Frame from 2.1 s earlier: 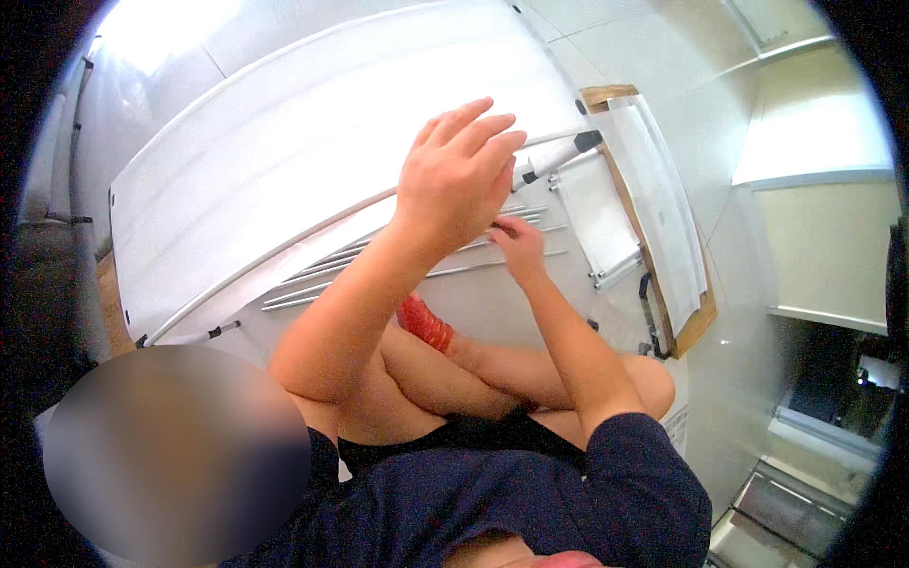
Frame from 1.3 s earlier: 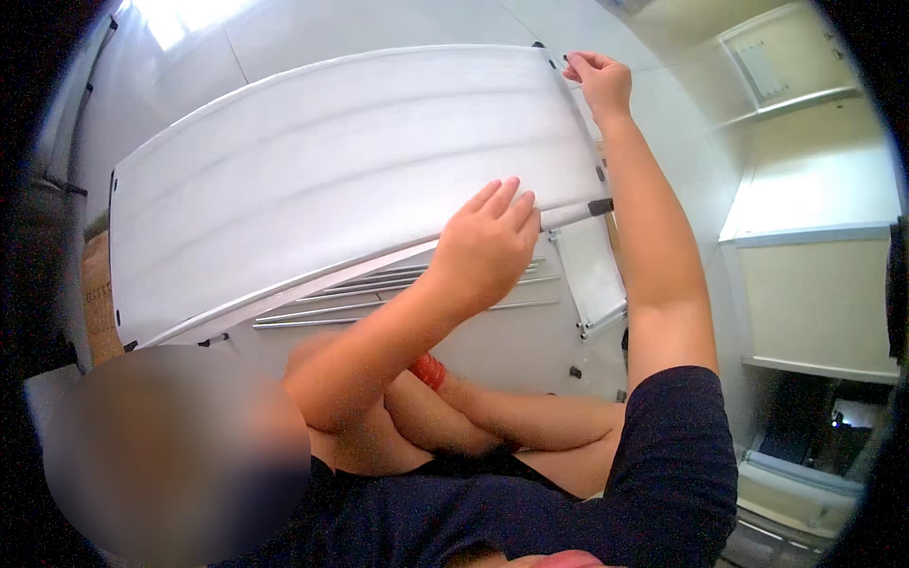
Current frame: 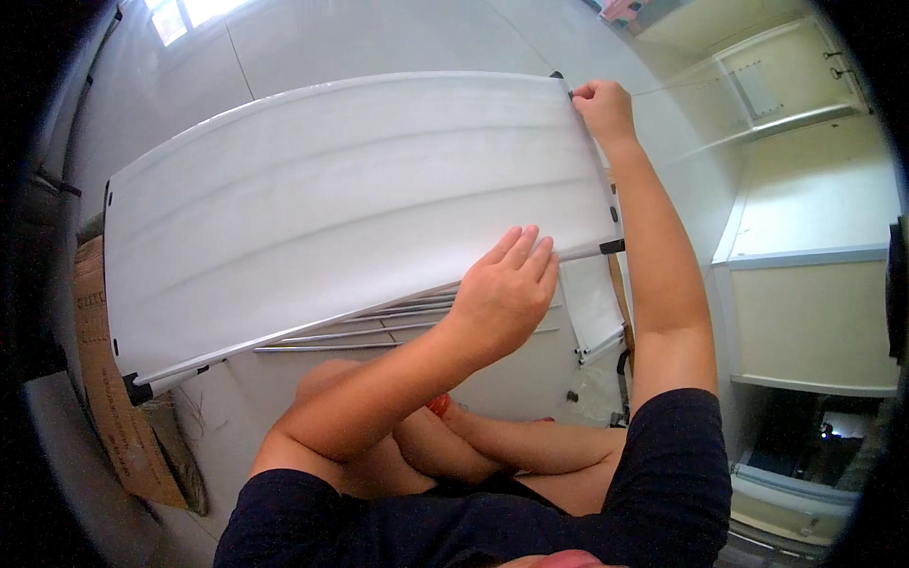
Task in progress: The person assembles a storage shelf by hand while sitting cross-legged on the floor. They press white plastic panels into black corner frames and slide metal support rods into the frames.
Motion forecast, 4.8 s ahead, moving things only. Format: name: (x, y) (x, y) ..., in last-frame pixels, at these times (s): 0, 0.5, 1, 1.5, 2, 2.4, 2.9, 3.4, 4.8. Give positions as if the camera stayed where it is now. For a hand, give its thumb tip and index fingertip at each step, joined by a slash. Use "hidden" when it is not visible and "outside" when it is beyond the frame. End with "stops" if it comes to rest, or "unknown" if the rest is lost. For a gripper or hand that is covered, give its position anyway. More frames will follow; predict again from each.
white panel shelf with black corners: (355, 203) (356, 200) (366, 201) (350, 207) (345, 199) (385, 197) (402, 198) (398, 189) (357, 191)
left hand: (544, 284)/(550, 257) (544, 282)/(551, 254) (544, 282)/(551, 255) (546, 282)/(553, 256) (567, 269)/(577, 233) (544, 90)/(562, 86) (545, 90)/(556, 87) (514, 102)/(519, 88) (191, 179)/(179, 146)
right hand: (579, 97)/(577, 94) (576, 90)/(574, 93) (570, 92)/(563, 101) (567, 89)/(562, 97) (566, 92)/(558, 97) (558, 86)/(551, 93) (557, 85)/(544, 95) (599, 109)/(600, 100) (609, 149)/(611, 137)

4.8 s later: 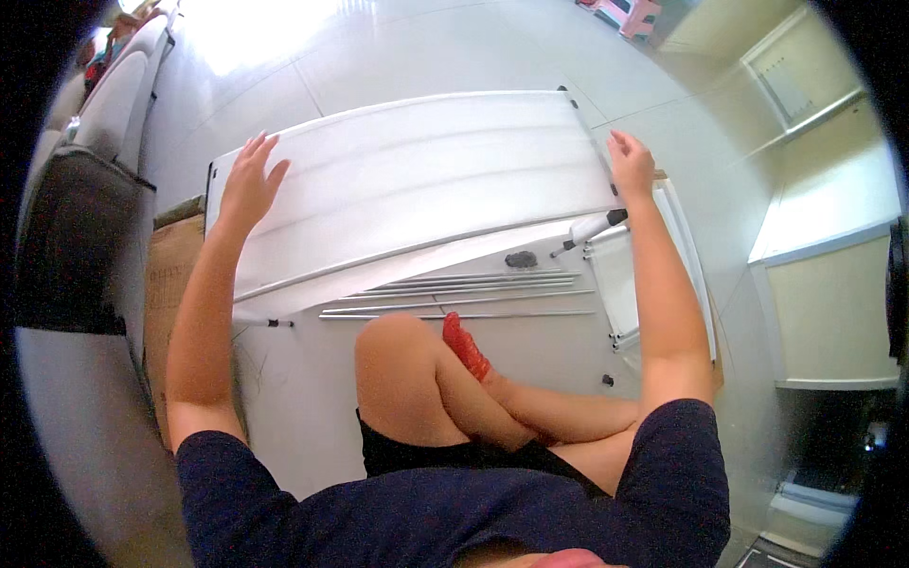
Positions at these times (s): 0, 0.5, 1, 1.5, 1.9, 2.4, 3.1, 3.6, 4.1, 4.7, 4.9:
white panel shelf with black corners: (415, 177) (415, 171) (426, 169) (423, 167) (443, 182) (455, 187) (453, 187) (456, 186) (454, 183) (443, 186) (453, 182)
left hand: (286, 159)/(277, 135) (579, 152)/(582, 130) (591, 159)/(584, 144) (598, 157)/(581, 152) (560, 91)/(559, 87) (560, 92)/(554, 90) (561, 103)/(550, 93) (562, 105)/(548, 93) (568, 102)/(549, 93) (560, 103)/(555, 95) (572, 99)/(561, 98)
right hand: (614, 142)/(616, 132) (576, 104)/(575, 102) (575, 107)/(577, 104) (572, 97)/(576, 96) (568, 99)/(570, 102) (575, 99)/(572, 102) (578, 111)/(577, 112) (581, 106)/(580, 110) (581, 102)/(578, 105) (577, 111)/(576, 107) (582, 113)/(581, 107)

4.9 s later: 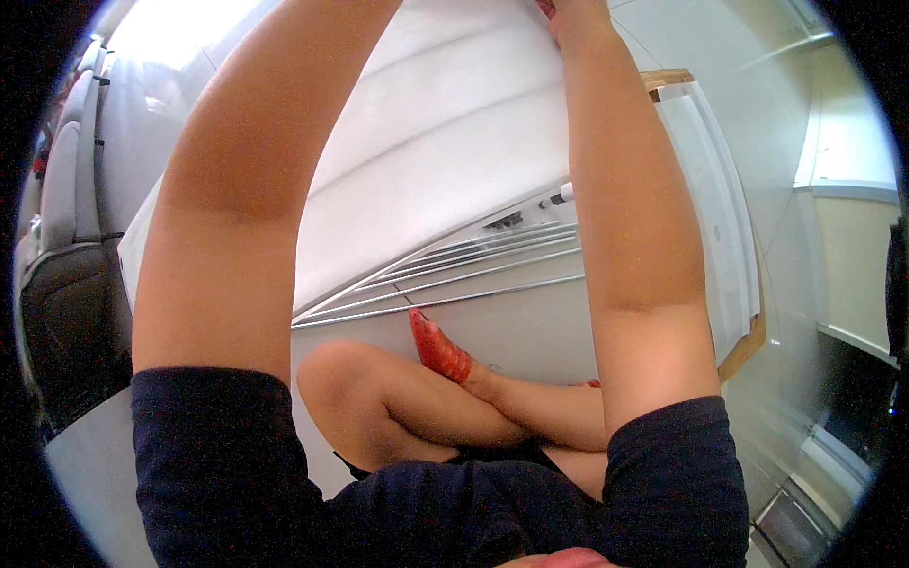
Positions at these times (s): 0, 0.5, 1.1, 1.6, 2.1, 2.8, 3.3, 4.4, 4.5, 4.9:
white panel shelf with black corners: (369, 146) (370, 152) (372, 159) (371, 163) (377, 165) (378, 166) (376, 162) (392, 172) (395, 154) (342, 149)
left hand: outside outside outside outside outside outside outside outside outside (613, 151)/(593, 82)
right hand: outside outside outside outside outside outside outside outside/(510, 1) outside/(516, 5) (671, 96)/(673, 77)

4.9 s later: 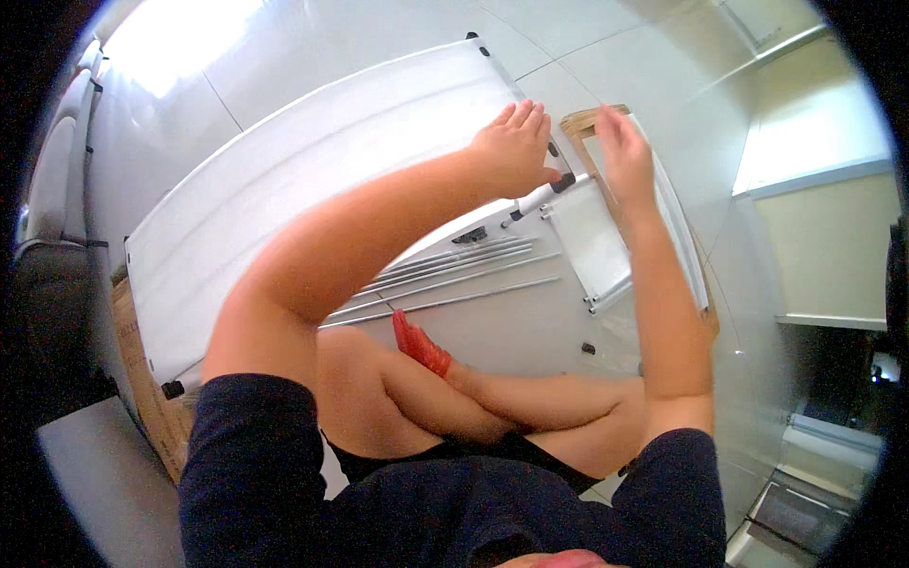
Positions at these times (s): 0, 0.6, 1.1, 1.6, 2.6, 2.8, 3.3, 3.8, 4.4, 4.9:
white panel shelf with black corners: (334, 177) (315, 187) (319, 214) (293, 223) (308, 203) (326, 213) stops
clear bag of black clips: (470, 236) (470, 236) (470, 236) (470, 236) (506, 242) (485, 243) (500, 333) (501, 359) (512, 308) (505, 320)
small black plastic clip: hidden hidden hidden hidden hidden hidden hidden hidden (440, 360) (352, 409)
left hand: (559, 164)/(543, 117) (201, 394)/(176, 375) (186, 372)/(166, 354) (177, 391)/(163, 379) (184, 364)/(174, 354) (180, 387)/(165, 378) (475, 354)/(466, 328) (480, 359)/(477, 348) (424, 372)/(433, 356) (347, 408)/(357, 400)
right hand: (598, 119)/(601, 107) (551, 147)/(552, 151) (560, 218)/(561, 217) (467, 246)/(472, 227) (517, 244)/(526, 236) (510, 243)/(521, 234) (528, 330)/(539, 319) (514, 354)/(524, 343) (518, 312)/(523, 302) (368, 422)/(358, 420)

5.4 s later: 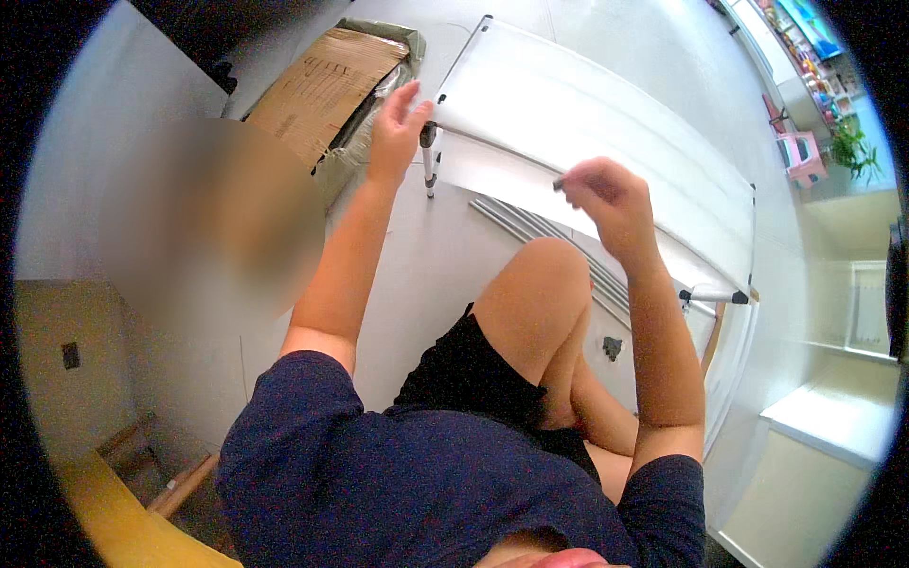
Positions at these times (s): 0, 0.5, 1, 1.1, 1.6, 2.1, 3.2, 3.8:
white panel shelf with black corners: (596, 142) (606, 150) (623, 145) (629, 145) (624, 141) (619, 151) (610, 179) (628, 149)
clear bag of black clips: (612, 346) (612, 346) (612, 346) (612, 346) (612, 346) (612, 346) (612, 346) (597, 321)
small black plastic clip: (558, 185) (454, 130) (453, 131) (453, 131) (453, 139) (456, 133) hidden hidden
left hand: (434, 104)/(431, 90) (447, 142)/(447, 124) (451, 141)/(449, 124) (451, 142)/(449, 125) (451, 147)/(450, 130) (453, 135)/(448, 127) (444, 138)/(441, 135) (571, 261)/(582, 255)
right hand: (575, 187)/(573, 179) (465, 123)/(462, 121) (457, 125)/(460, 122) (456, 125)/(459, 121) (456, 130)/(460, 127) (458, 133)/(476, 128) (643, 336)/(643, 335) (608, 328)/(608, 322)

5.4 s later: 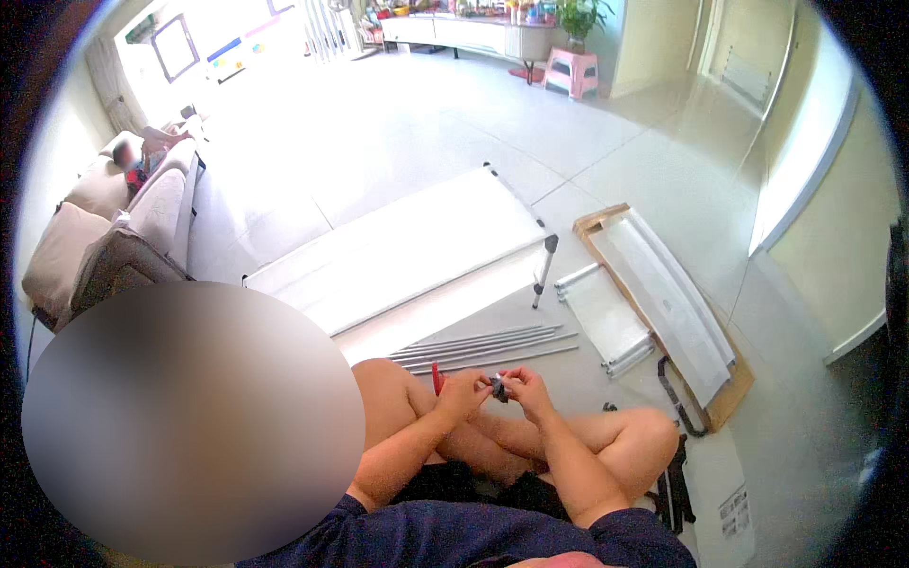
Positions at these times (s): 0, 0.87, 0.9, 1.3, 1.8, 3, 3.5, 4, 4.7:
white panel shelf with black corners: (398, 244) (398, 244) (398, 244) (398, 244) (398, 244) (398, 244) (387, 257) (401, 282) (415, 297)
clear bag of black clips: (498, 388) (504, 410) (504, 410) (509, 410) (512, 400) (543, 400) stops
small black plastic clip: hidden hidden hidden hidden hidden (434, 396) (425, 391) (363, 337) (262, 308)
left hand: (487, 386)/(486, 379) (492, 408)/(493, 403) (492, 408)/(494, 404) (500, 408)/(498, 404) (499, 395)/(494, 390) (425, 394)/(426, 388) (255, 349)/(240, 333) (278, 377)/(271, 363) (269, 318)/(263, 312)
right hand: (507, 378)/(507, 377) (512, 396)/(514, 394) (511, 396)/(513, 394) (512, 395)/(514, 393) (517, 385)/(520, 383) (448, 398)/(437, 388) (431, 384)/(430, 376) (359, 327)/(361, 321) (258, 304)/(261, 302)

